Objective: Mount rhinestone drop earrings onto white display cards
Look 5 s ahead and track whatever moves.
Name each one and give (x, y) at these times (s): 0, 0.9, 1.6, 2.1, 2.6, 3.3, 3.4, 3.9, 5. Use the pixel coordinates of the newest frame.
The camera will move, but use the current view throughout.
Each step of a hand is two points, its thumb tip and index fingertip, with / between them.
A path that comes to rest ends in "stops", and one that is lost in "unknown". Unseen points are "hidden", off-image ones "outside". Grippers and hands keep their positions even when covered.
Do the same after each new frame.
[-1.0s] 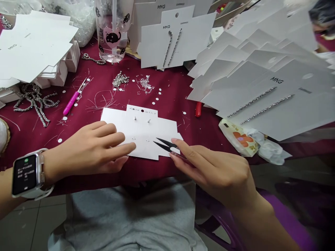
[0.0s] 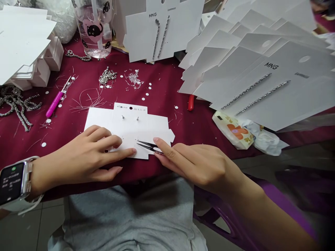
pink thread snips with black blades: (154, 148) (152, 149) (148, 149) (149, 149) (151, 149) (183, 139) (178, 141) (157, 138) (158, 138)
left hand: (116, 165)/(136, 152) (116, 162)/(133, 152) (116, 163)/(133, 151) (117, 162)/(133, 151) (116, 158)/(128, 151) (140, 131)/(141, 128) stops
right hand: (160, 152)/(156, 139) (157, 154)/(155, 139) (160, 153)/(151, 142) (160, 153)/(151, 141) (159, 155)/(156, 142) (196, 141)/(184, 153) (190, 136)/(179, 151) (165, 130)/(170, 145) (165, 128)/(168, 141)

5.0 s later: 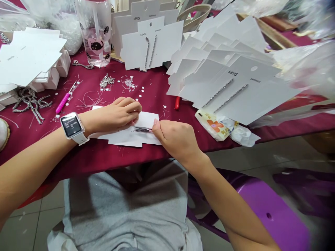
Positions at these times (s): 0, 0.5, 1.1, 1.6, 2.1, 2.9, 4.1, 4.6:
pink thread snips with black blades: (149, 130) (156, 128) (151, 131) (148, 132) (147, 132) (174, 116) (177, 120) (177, 120)
white display card with rhinestone earrings: (126, 129) (126, 128) (127, 130) (127, 130) (127, 130) (124, 124) (186, 85) (164, 63)
left hand: (135, 123)/(134, 124) (135, 120)/(138, 126) (133, 122)/(135, 122) (132, 121)/(133, 119) (132, 122)/(133, 120) (100, 83)/(95, 83) (111, 92)/(125, 79) (145, 39)/(141, 50)
right hand: (154, 121)/(158, 134) (162, 120)/(162, 132) (157, 122)/(162, 134) (155, 121)/(161, 135) (155, 121)/(160, 136) (179, 117)/(181, 117) (170, 132)/(162, 136) (156, 124)/(156, 116)

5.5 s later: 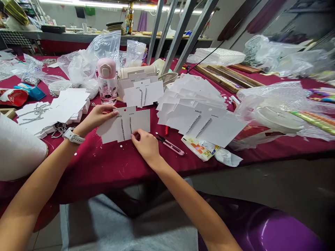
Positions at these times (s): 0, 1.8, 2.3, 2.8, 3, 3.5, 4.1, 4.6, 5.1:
white display card with rhinestone earrings: (126, 123) (149, 118) (214, 123) (207, 124) (206, 124) (182, 123) stops
left hand: (120, 113)/(118, 116) (134, 103)/(131, 101) (199, 107)/(200, 105) (191, 108)/(191, 105) (191, 111)/(192, 101) (111, 125)/(114, 119) (106, 129)/(109, 126) (106, 128)/(108, 126) (105, 127)/(107, 125)

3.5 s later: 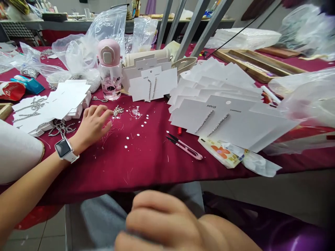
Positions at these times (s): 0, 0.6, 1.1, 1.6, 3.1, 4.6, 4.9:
white display card with rhinestone earrings: (153, 84) (153, 84) (153, 91) (153, 86) (125, 122) (121, 118) (102, 98)
left hand: (112, 122)/(115, 115) (107, 127)/(110, 123) (107, 126)/(109, 123) (105, 124)/(108, 122) (108, 130)/(109, 131) (102, 120)/(105, 119) (86, 106)/(86, 101)

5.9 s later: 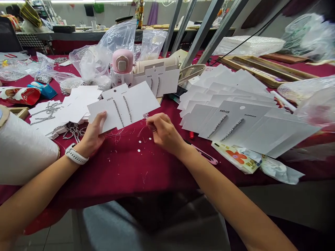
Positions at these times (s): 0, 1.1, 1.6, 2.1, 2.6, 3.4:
white display card with rhinestone earrings: (122, 107) (148, 139) (149, 142) stops
left hand: (108, 112)/(107, 108) (137, 143)/(137, 136) stops
right hand: (154, 126)/(147, 129) (154, 129)/(154, 132) (155, 130)/(159, 132) (147, 136)/(156, 136) (146, 138)/(150, 142) (144, 138)/(149, 144)

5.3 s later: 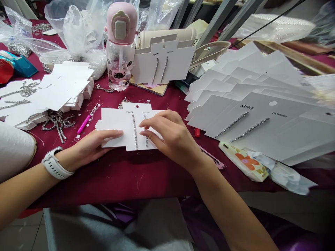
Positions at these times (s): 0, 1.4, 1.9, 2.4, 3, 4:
white display card with rhinestone earrings: (139, 127) (140, 121) stops
left hand: (125, 133)/(126, 132) (123, 130)/(127, 123) (122, 130)/(126, 123) (121, 130)/(125, 124) (121, 129)/(122, 124) (123, 131)/(123, 129)
right hand: (143, 130)/(141, 129) (140, 124)/(136, 127) (140, 124)/(136, 128) (141, 124)/(136, 127) (139, 125)/(136, 127) (138, 127)/(137, 129)

